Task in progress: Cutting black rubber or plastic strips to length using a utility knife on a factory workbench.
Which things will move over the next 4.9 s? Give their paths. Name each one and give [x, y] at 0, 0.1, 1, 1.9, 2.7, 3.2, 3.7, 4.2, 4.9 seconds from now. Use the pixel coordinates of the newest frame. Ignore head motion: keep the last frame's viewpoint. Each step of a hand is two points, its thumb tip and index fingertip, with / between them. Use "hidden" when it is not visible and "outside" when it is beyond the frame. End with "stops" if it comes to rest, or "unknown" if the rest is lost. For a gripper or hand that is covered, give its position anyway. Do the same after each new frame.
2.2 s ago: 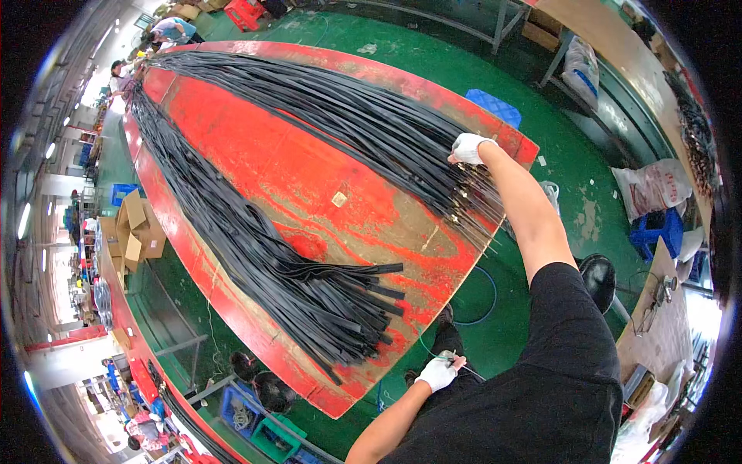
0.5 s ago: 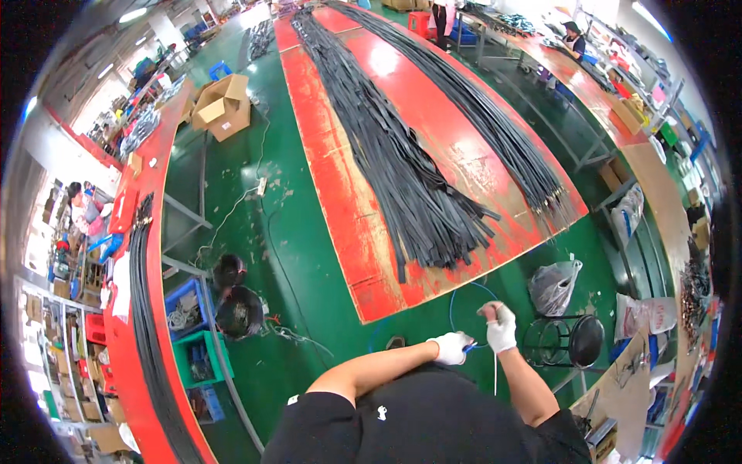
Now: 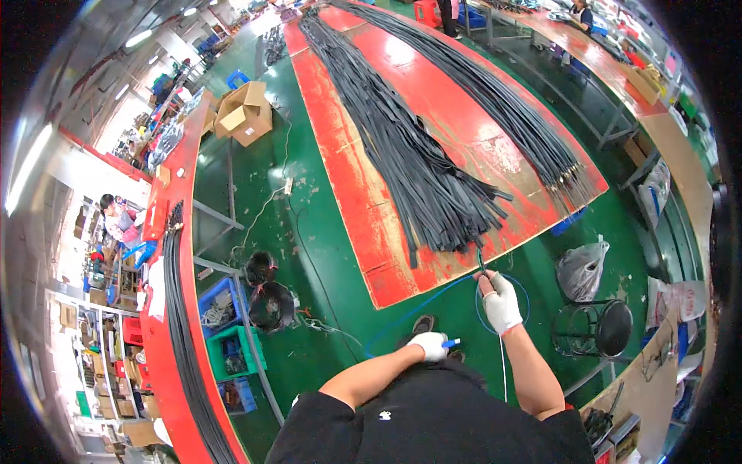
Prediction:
blue air blow gun with hose: [451, 343] [434, 314] [422, 155] [413, 158] [386, 135] [361, 189] [424, 165] [429, 169] [374, 233]
long flat black sleeve strip: hidden hidden hidden hidden [374, 123] [350, 131] [353, 139] [348, 122] [338, 142]
long thin cable with black tip and green wire: [489, 290] [485, 282] [486, 295] [506, 283] [500, 285] [492, 290] [472, 296] [479, 296] [486, 297]
left hand: [445, 349]/[443, 348] [433, 322]/[429, 321] [427, 156]/[422, 162] [420, 159]/[415, 165] [395, 138]/[395, 142] [368, 190]/[366, 197] [425, 167]/[421, 169] [429, 174]/[423, 172] [374, 241]/[367, 233]
right hand: [481, 277]/[477, 279] [475, 271]/[473, 273] [481, 293]/[481, 293] [500, 283]/[500, 287] [494, 286]/[493, 290] [483, 288]/[483, 292] [465, 294]/[467, 299] [472, 295]/[476, 299] [479, 298]/[478, 300]

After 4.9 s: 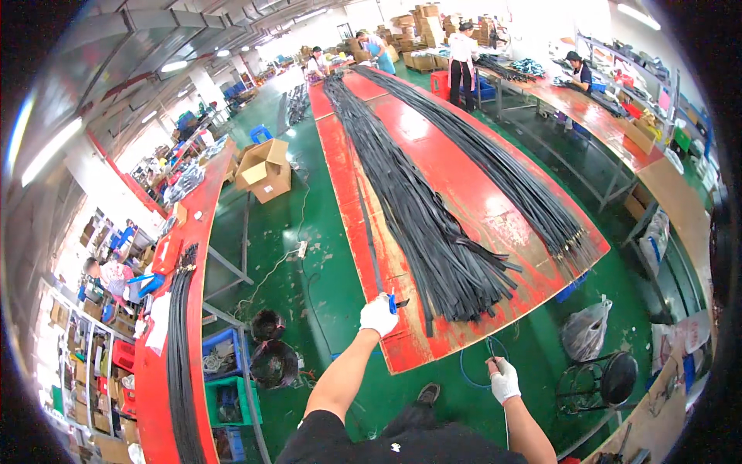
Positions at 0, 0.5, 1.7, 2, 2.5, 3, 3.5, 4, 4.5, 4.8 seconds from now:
blue air blow gun with hose: [392, 304] [406, 319] [403, 327] [403, 317] [414, 344] [416, 350] [425, 348] [420, 348] stops
long flat black sleeve strip: [364, 215] [370, 225] [357, 231] [357, 221] [364, 231] stops
long thin cable with black tip and green wire: [495, 362] [487, 366] [470, 361] stops
left hand: [391, 311]/[385, 303] [403, 325]/[399, 318] [400, 334]/[396, 326] [401, 323]/[397, 313] [409, 347]/[408, 340] [412, 354]/[410, 347] [424, 354]/[419, 344] [416, 353]/[414, 347] stops
right hand: [489, 363]/[488, 365] [483, 368]/[478, 370] [466, 360]/[461, 363] [463, 360]/[459, 362] [465, 363]/[461, 364] [460, 365]/[455, 366] [461, 363]/[457, 365] stops

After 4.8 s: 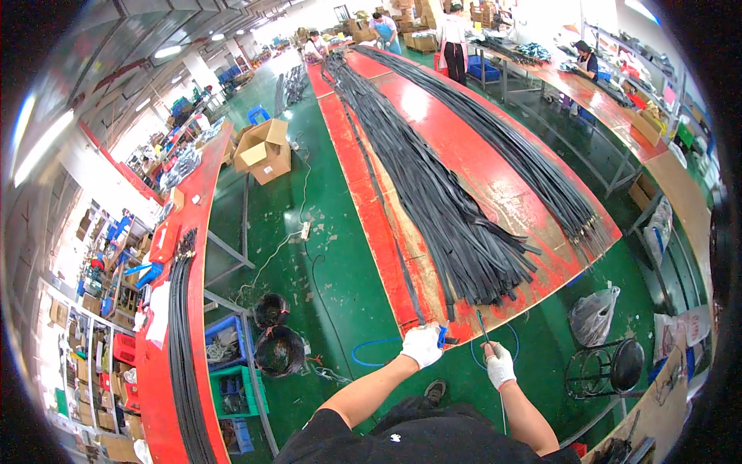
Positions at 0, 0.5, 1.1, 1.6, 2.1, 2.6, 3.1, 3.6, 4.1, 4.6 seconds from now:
blue air blow gun with hose: [442, 338] [444, 337] [440, 333] [441, 331] [439, 329] [444, 329] [453, 338] [417, 339] [429, 339] [439, 349]
long flat black sleeve strip: [383, 209] [384, 208] [381, 206] [378, 203] [375, 202] [379, 206] [381, 206] [362, 204] [370, 210] [376, 221]
left hand: [438, 341]/[435, 335] [440, 340]/[437, 336] [436, 338]/[435, 332] [436, 335]/[434, 329] [434, 334]/[433, 330] [440, 333]/[439, 327] [450, 345]/[449, 322] [420, 350]/[414, 311] [426, 346]/[420, 338] [435, 355]/[430, 348]

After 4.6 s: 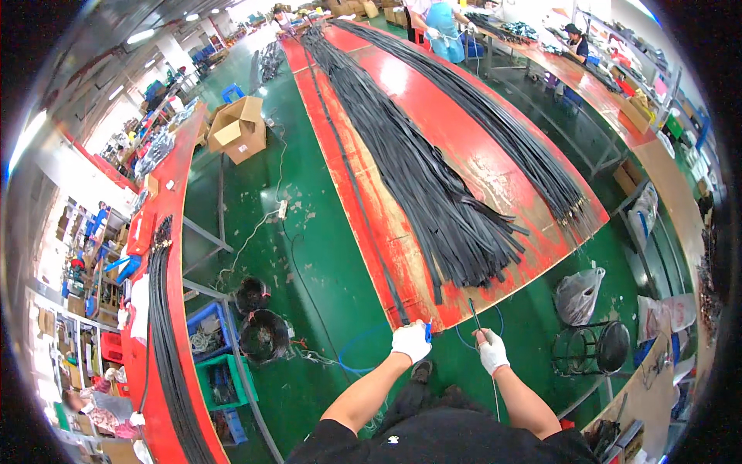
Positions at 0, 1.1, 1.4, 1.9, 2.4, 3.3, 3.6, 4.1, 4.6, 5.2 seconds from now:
blue air blow gun with hose: [428, 333] [424, 324] [425, 314] [416, 337] [408, 328] [405, 322] [413, 327] [410, 322] [410, 321] [406, 325]
long flat black sleeve strip: [358, 200] [363, 206] [366, 208] [373, 226] [377, 234] [377, 251] [386, 257] [392, 260] stops
long thin cable with black tip and green wire: [482, 334] [479, 319] [479, 329] [460, 346] [460, 353] [449, 369] [444, 380] [438, 380] [439, 378] [439, 369]
left hand: [424, 338]/[418, 331] [420, 327]/[417, 321] [422, 317]/[418, 311] [414, 340]/[412, 332] [413, 332]/[404, 326] [409, 330]/[407, 312] [413, 330]/[419, 314] [410, 329]/[418, 316] [410, 328]/[417, 315] [405, 330]/[410, 315]
right hand: [478, 333]/[473, 336] [476, 321]/[471, 321] [475, 330]/[470, 329] [459, 349]/[456, 348] [459, 358]/[457, 356] [449, 373]/[448, 370] [446, 384]/[445, 382] [440, 383]/[438, 382] [442, 381]/[440, 382] [442, 371]/[439, 370]

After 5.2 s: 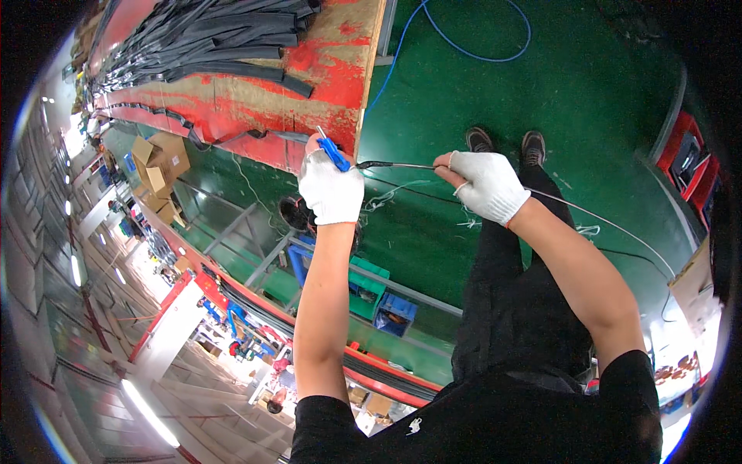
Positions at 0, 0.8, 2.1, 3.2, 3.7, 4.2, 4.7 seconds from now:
blue air blow gun with hose: [333, 153] [324, 162] [364, 132] [354, 157] [353, 149] stops
long thin cable with black tip and green wire: [438, 168] [412, 159] [495, 176] [502, 193] stops
left hand: [340, 157]/[320, 137] [338, 160]/[314, 139] [362, 143]/[346, 119] [369, 171]/[321, 147] [370, 166]/[322, 136] stops
right hand: [444, 170]/[442, 166] [420, 162]/[416, 158] [597, 244]/[598, 247] [582, 252]/[584, 259] stops

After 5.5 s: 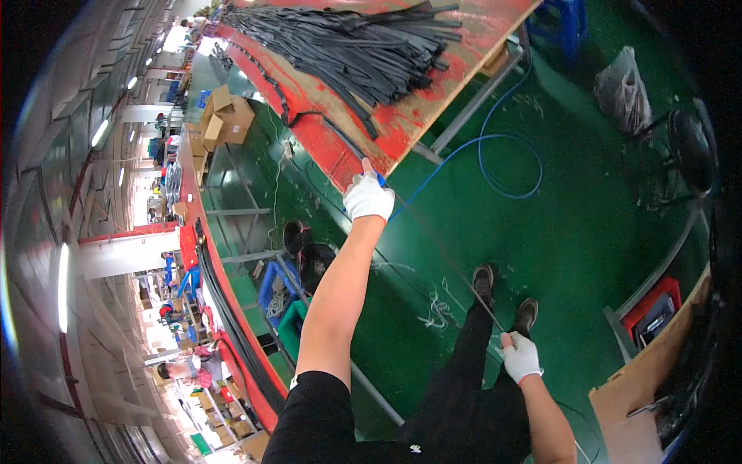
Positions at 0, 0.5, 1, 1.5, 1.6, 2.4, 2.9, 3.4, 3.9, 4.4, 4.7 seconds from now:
blue air blow gun with hose: [380, 180] [389, 180] [401, 194] [406, 217] [414, 218] [405, 221] [404, 218] [402, 219] [419, 226] [424, 223] [434, 238]
long flat black sleeve strip: [290, 122] [283, 106] [290, 103] [297, 105] [302, 105] [284, 108] [275, 99] [265, 98] [288, 105] [281, 89] [282, 99]
long thin cable with black tip and green wire: [461, 276] [481, 289] [492, 308] [496, 322] [496, 322] [490, 315] [489, 310] [480, 309] [485, 298] [484, 288] [496, 315]
left hand: [385, 190]/[362, 161] [391, 190]/[370, 160] [403, 206]/[382, 173] [413, 229]/[387, 198] [416, 230]/[393, 197] [408, 232]/[383, 199] [408, 230]/[382, 200] [403, 229]/[380, 198] [418, 237]/[399, 205] [427, 239]/[405, 203] [436, 250]/[415, 216]
right hand: [504, 336]/[506, 342] [536, 374]/[536, 383] [547, 409]/[547, 413] [551, 415]/[551, 416] [554, 425]/[554, 426] [549, 402]/[547, 403] [547, 405]/[545, 408] [531, 381]/[529, 379] [535, 371]/[532, 370] [524, 353]/[522, 351] [541, 412]/[537, 414]

